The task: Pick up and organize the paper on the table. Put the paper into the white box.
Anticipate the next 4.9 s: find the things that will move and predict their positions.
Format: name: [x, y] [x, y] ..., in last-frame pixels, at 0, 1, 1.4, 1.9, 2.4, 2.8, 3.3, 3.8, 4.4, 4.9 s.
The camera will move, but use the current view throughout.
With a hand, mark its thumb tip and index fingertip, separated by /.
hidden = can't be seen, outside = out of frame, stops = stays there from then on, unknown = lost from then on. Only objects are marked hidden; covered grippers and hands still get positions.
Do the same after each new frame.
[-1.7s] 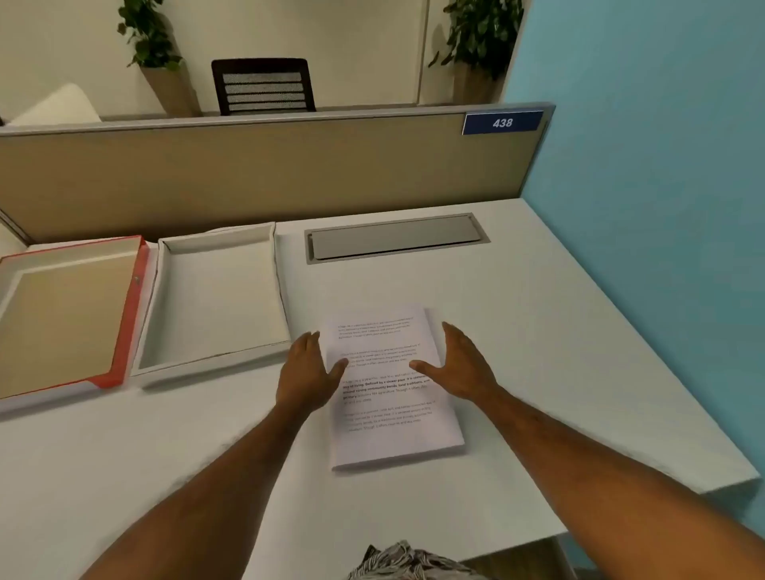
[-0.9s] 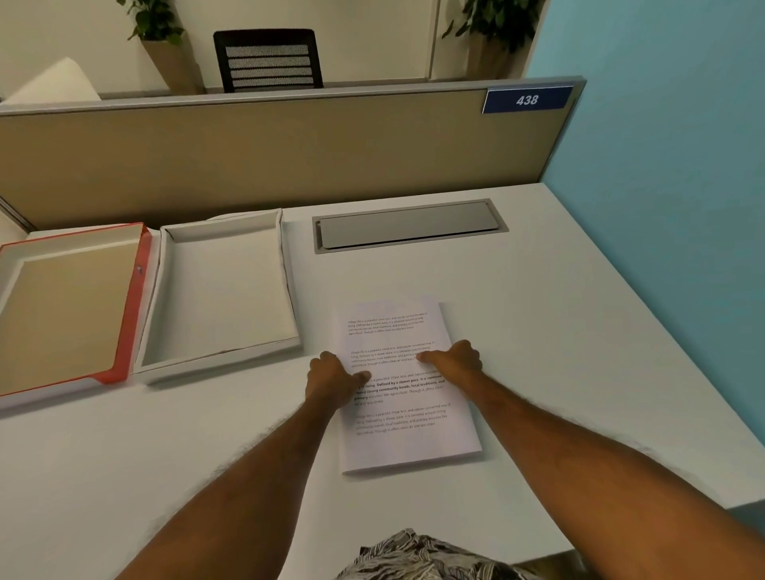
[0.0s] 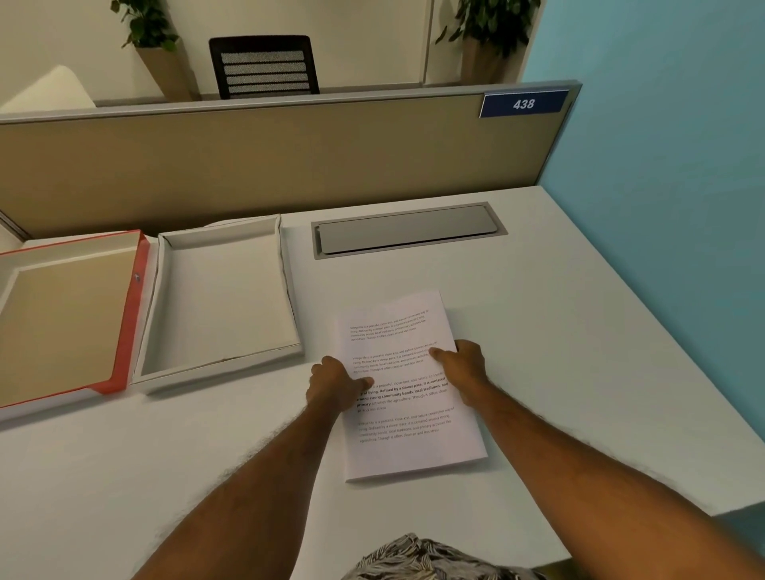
stack of printed paper: [406, 385] [403, 318] [401, 323] [400, 327] [394, 321] [375, 300] [284, 311] [217, 300] [221, 293] [216, 293]
left hand: [372, 381]/[334, 369] [360, 328]/[338, 312] [326, 246]/[341, 273] [345, 309]/[334, 291] [340, 328]/[334, 312] [321, 305]/[316, 306] [228, 302]/[229, 316] [160, 291]/[164, 306] [178, 289]/[175, 297] [184, 291]/[172, 292]
right hand: [434, 351]/[437, 350] [444, 310]/[458, 294] [458, 246]/[461, 262] [450, 300]/[460, 282] [437, 319]/[446, 301] [417, 299]/[422, 300] [321, 284]/[331, 289] [249, 272]/[266, 278] [253, 276]/[262, 277] [240, 285]/[251, 291]

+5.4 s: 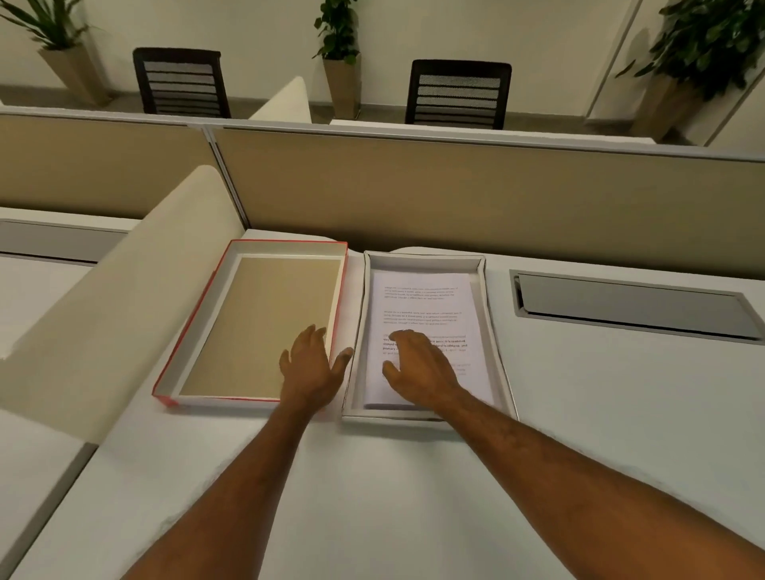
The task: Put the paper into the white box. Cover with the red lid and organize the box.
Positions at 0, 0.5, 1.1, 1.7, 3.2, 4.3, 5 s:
red box lid: [265, 321] [265, 321] [257, 316] [271, 274] [413, 294] [425, 326] [422, 333]
left hand: [344, 349]/[318, 330] [289, 385]/[237, 356] [283, 386]/[200, 402] [296, 362]/[241, 330] [328, 321]/[350, 316] [368, 374]/[356, 354] [371, 391]/[353, 365]
right hand: [380, 364]/[389, 338] [304, 410]/[303, 372] [307, 397]/[306, 400] [325, 321]/[334, 305] [502, 315]/[499, 313] [487, 381]/[498, 355] [481, 403]/[504, 373]

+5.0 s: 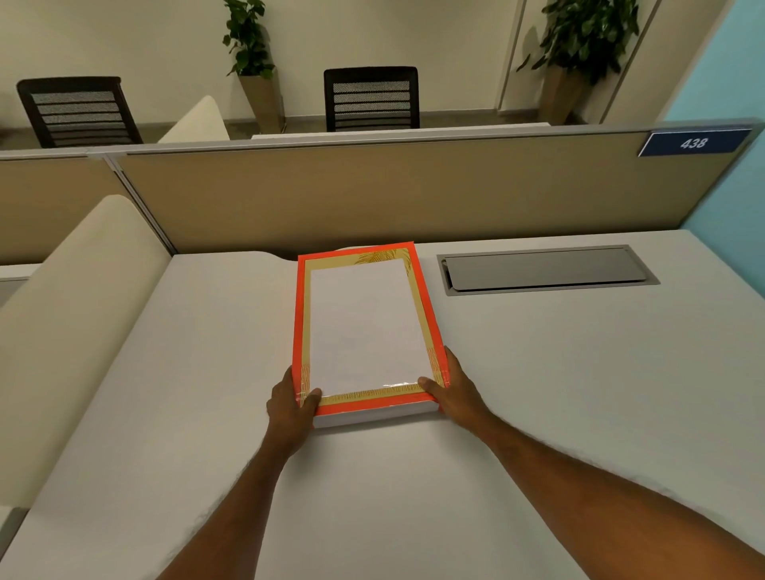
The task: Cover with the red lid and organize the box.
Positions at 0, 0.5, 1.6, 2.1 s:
left hand: [318, 389]/[298, 368] [335, 336]/[315, 313] [344, 326]/[333, 307] [352, 361]/[339, 334]
right hand: [420, 379]/[439, 348] [402, 323]/[415, 299] [392, 316]/[402, 293] [398, 360]/[409, 328]

